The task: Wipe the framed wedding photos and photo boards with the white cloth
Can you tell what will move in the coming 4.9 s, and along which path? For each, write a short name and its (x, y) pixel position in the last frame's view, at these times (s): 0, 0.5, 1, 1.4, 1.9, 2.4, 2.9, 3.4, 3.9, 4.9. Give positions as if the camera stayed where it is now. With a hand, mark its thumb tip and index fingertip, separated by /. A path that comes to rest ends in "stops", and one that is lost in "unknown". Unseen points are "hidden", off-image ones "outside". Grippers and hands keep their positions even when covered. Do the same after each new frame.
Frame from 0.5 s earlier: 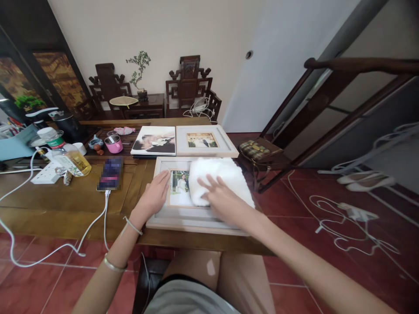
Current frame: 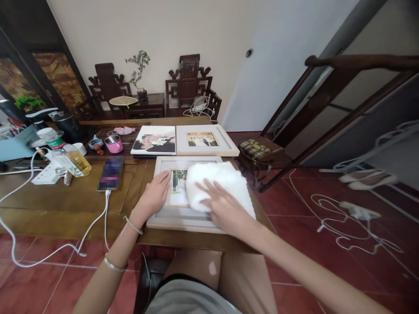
white fluffy cloth: (218, 186) (216, 188) (210, 176) (205, 181) (208, 181) (202, 191) (206, 178) (192, 198) (242, 192) (227, 160)
right hand: (217, 211)/(198, 204) (215, 212)/(198, 209) (206, 195)/(191, 190) (204, 202)/(188, 202) (212, 201)/(189, 197) (201, 215)/(184, 212) (200, 197)/(184, 191) (176, 223)/(169, 219) (253, 213)/(229, 211) (228, 172)/(216, 176)

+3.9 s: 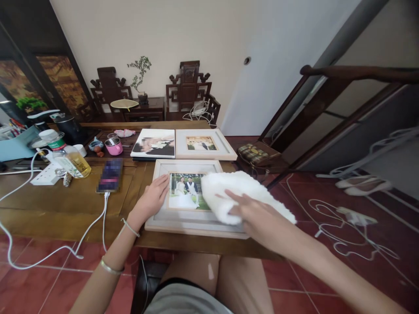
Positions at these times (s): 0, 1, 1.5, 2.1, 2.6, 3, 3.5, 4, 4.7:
white fluffy cloth: (238, 195) (224, 164) (246, 218) (219, 169) (235, 218) (200, 213) (222, 221) (192, 223) (257, 214)
right hand: (249, 216)/(226, 215) (226, 176)/(214, 180) (260, 248)/(234, 245) (217, 186)/(207, 183) (236, 249)/(216, 244) (185, 237)/(179, 236) (197, 240)/(193, 239) (159, 238)/(161, 234) (262, 242)/(246, 247)

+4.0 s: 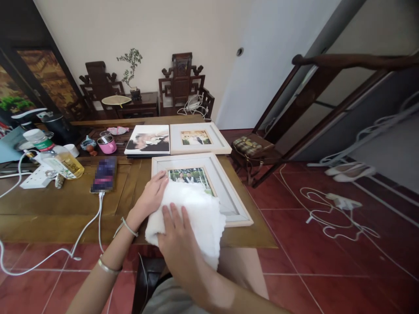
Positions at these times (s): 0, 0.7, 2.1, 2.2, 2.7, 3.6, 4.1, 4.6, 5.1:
white fluffy cloth: (189, 218) (251, 205) (221, 158) (222, 167) (227, 175) (229, 197) (220, 161) (233, 190) (227, 179)
right hand: (156, 235)/(158, 231) (256, 232)/(241, 238) (221, 173)/(210, 176) (225, 182)/(211, 184) (238, 183)/(222, 182) (238, 222)/(216, 218) (223, 180)/(211, 180) (239, 212)/(221, 211) (229, 201)/(216, 201)

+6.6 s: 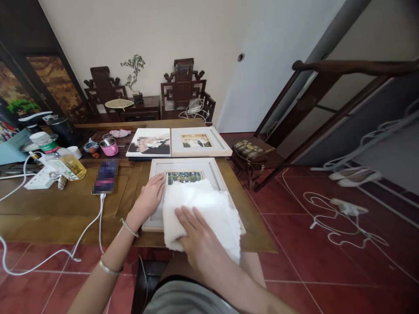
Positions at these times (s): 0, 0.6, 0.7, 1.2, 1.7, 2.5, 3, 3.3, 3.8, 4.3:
white fluffy cloth: (201, 215) (208, 162) (208, 167) (215, 211) (207, 182) (193, 174) (195, 192) (184, 170) (186, 206) (230, 191)
left hand: (164, 185)/(169, 179) (164, 185)/(169, 179) (164, 185)/(169, 179) (165, 186)/(169, 180) (164, 186)/(169, 179) (164, 186)/(168, 178) (163, 186)/(168, 177) (164, 184)/(165, 170) (164, 183)/(165, 172) (166, 189)/(168, 178)
right hand: (187, 240)/(181, 243) (207, 176)/(196, 175) (206, 182)/(196, 181) (213, 236)/(195, 228) (205, 202)/(191, 202) (188, 194)/(178, 193) (195, 214)/(177, 211) (174, 190)/(164, 186) (174, 240)/(163, 230) (237, 214)/(217, 211)

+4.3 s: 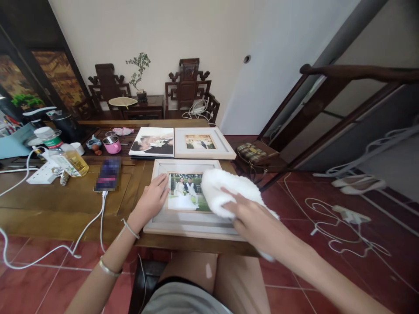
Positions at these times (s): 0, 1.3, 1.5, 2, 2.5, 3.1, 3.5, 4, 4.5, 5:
white fluffy cloth: (234, 194) (221, 169) (222, 179) (224, 187) (219, 182) (220, 168) (226, 187) (224, 178) (240, 221) (211, 171)
right hand: (242, 218)/(220, 213) (224, 185)/(211, 181) (223, 200)/(211, 197) (223, 208)/(210, 203) (214, 204)/(207, 201) (226, 187)/(214, 181) (231, 209)/(216, 207) (223, 196)/(208, 188) (234, 249)/(215, 244) (205, 191)/(191, 183)

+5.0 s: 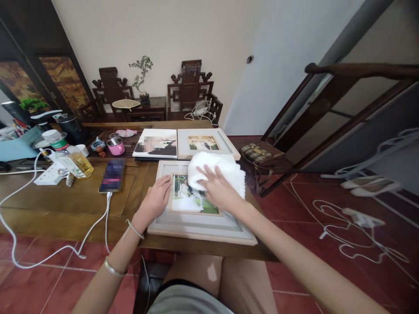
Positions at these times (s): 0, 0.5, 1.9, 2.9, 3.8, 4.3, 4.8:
white fluffy cloth: (215, 172) (216, 250) (206, 169) (202, 169) (190, 188) (252, 215) (193, 166)
left hand: (170, 188)/(175, 181) (170, 188)/(175, 182) (170, 187)/(175, 181) (170, 187)/(176, 181) (163, 178)/(165, 167) (171, 188)/(175, 179) (171, 188)/(176, 184)
right hand: (209, 192)/(195, 184) (211, 281)/(199, 280) (209, 180)/(193, 182) (201, 188)/(184, 186) (180, 212)/(167, 205) (245, 238)/(227, 244) (191, 182)/(175, 175)

